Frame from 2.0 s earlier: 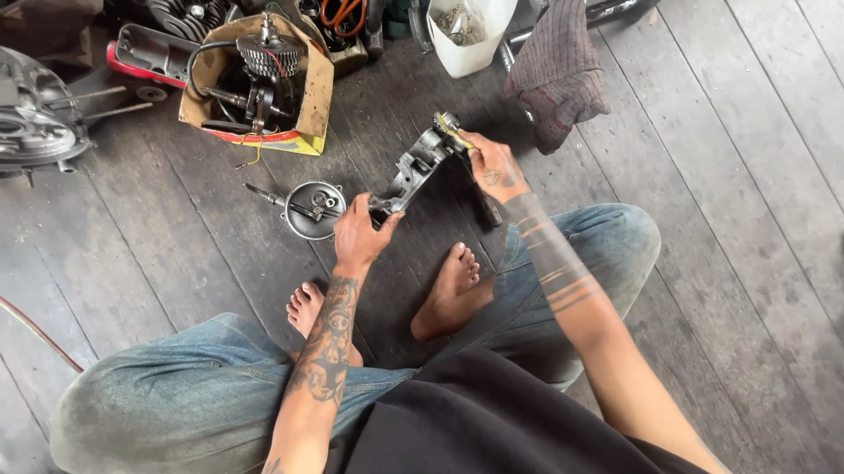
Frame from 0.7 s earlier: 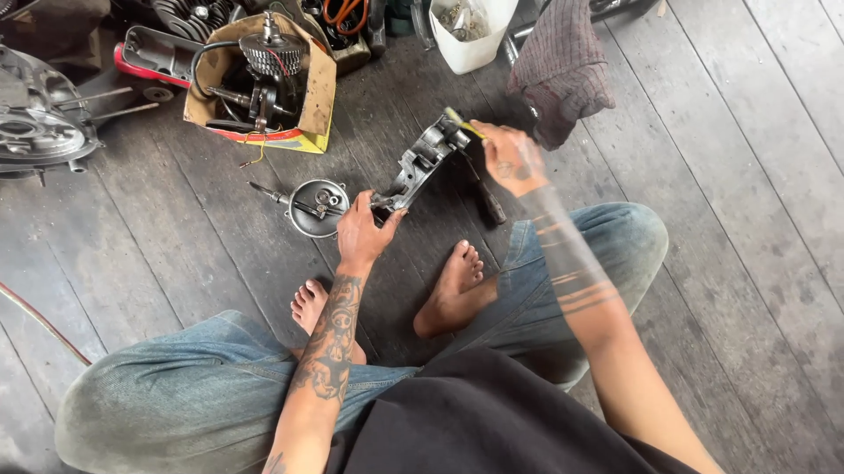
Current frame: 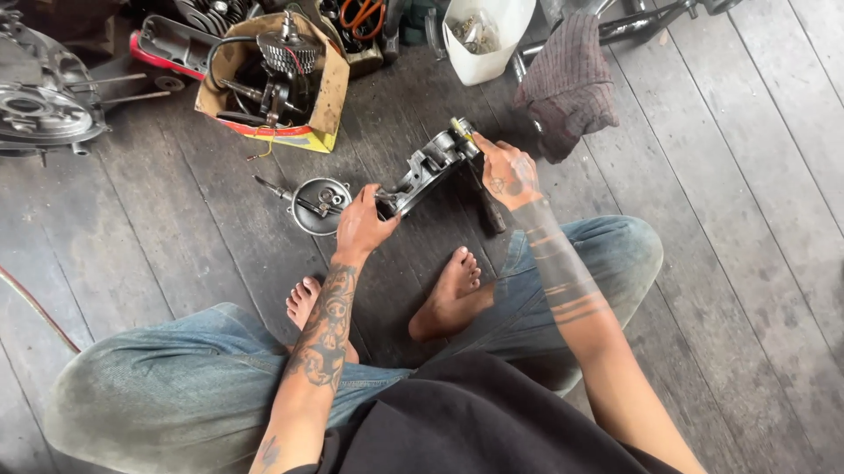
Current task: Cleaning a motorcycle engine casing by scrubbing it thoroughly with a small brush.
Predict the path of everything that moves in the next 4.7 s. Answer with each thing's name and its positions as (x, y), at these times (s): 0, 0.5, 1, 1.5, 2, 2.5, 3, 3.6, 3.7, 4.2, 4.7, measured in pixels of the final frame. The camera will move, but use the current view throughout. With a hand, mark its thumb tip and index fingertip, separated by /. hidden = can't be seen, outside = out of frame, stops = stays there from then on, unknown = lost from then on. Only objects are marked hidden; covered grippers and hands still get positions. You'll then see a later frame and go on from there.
small yellow brush: (467, 136) (489, 168) (473, 145) stops
left hand: (400, 216)/(376, 190) (387, 208)/(373, 176) (413, 199)/(389, 175) (412, 196)/(387, 190) stops
right hand: (489, 160)/(474, 141) (502, 192)/(494, 165) (488, 181)/(479, 156) stops

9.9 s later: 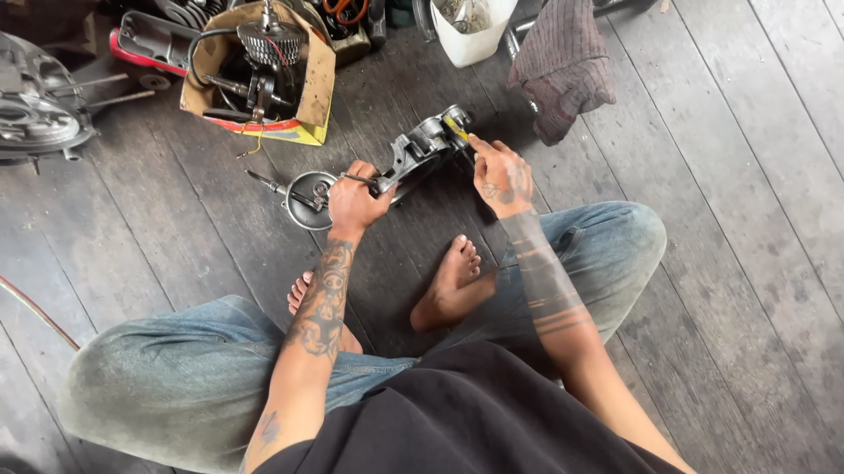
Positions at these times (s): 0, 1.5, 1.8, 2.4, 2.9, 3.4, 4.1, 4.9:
small yellow brush: (458, 129) (430, 149) (441, 145) (432, 140) (448, 145) (429, 182) (436, 174) (469, 147)
right hand: (486, 158)/(473, 139) (460, 171)/(444, 156) (469, 151)/(451, 141) (459, 155)/(445, 143) (472, 149)/(455, 139) (452, 208)/(438, 184) (457, 192)/(448, 168) (499, 141)/(486, 137)

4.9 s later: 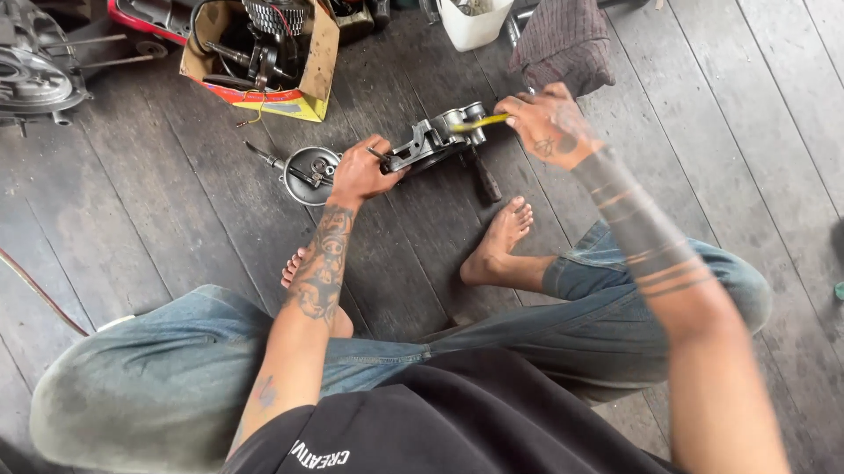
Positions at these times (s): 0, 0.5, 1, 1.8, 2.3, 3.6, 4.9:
small yellow brush: (484, 122) (447, 140) (454, 102) (446, 127) (454, 96) (450, 131) (426, 123)
right hand: (514, 118)/(501, 113) (457, 135)/(463, 124) (460, 99)/(468, 93) (448, 109)/(459, 106) (460, 95)/(470, 87) (455, 116)/(464, 109) (435, 114)/(444, 106)

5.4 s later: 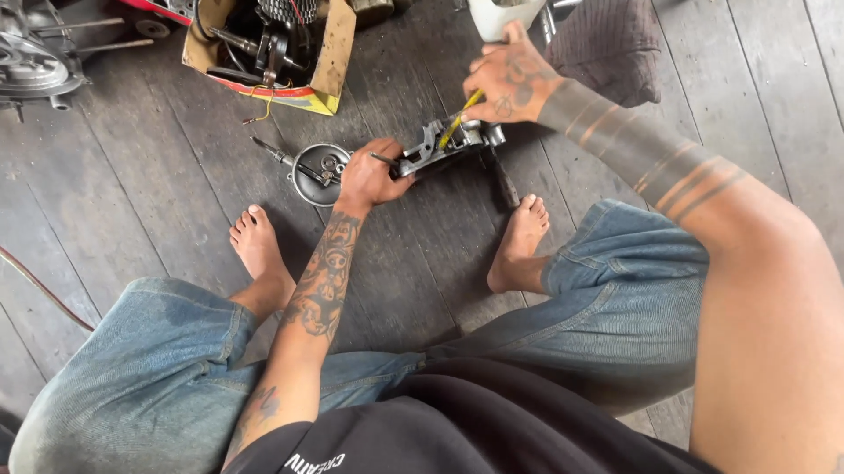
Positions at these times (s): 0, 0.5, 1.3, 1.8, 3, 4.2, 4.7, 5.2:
small yellow brush: (459, 120) (465, 102) (499, 71) (477, 112) (509, 82) (460, 115) (469, 93) (474, 106)
right hand: (465, 117)/(476, 107) (480, 95)/(490, 90) (492, 73)/(503, 57) (489, 110)/(501, 98) (503, 84)/(521, 77) (472, 99)/(487, 85) (483, 83)/(504, 87) (491, 95)/(500, 90)

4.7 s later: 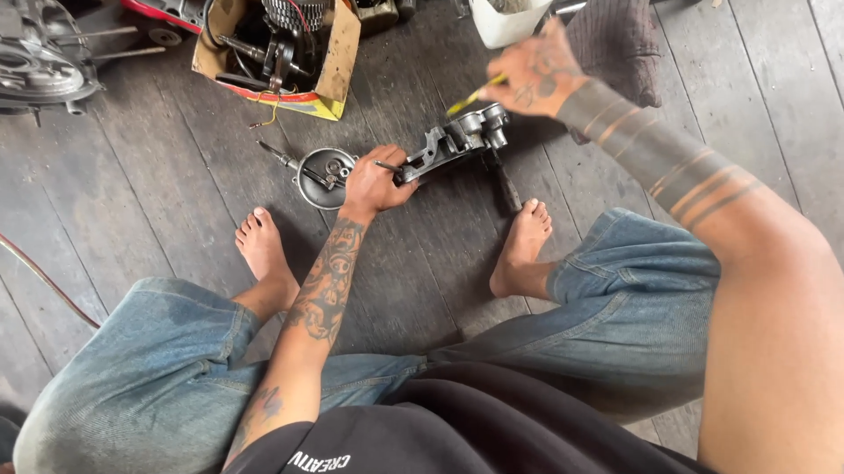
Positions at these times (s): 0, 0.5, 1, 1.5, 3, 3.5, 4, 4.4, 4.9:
silver metal engine casing: (452, 144) (456, 154) (455, 157) (456, 156) (457, 149) (458, 149) (459, 152) (462, 161) (464, 161)
small yellow brush: (473, 97) (479, 110) (483, 129) (481, 132) (481, 99) (486, 153) (470, 144) (473, 153) (475, 156)
left hand: (411, 179)/(401, 167) (413, 184)/(411, 168) (414, 183)/(411, 167) (414, 182)/(411, 166) (414, 181)/(408, 167) (427, 183)/(408, 172) (427, 188)/(408, 175) stops
right hand: (487, 88)/(509, 91) (496, 99)/(505, 94) (497, 116)/(510, 114) (492, 117)/(501, 112) (493, 94)/(505, 101) (511, 172)/(495, 152) (488, 176)/(477, 148) (490, 189)/(481, 159) (488, 193)/(484, 162)

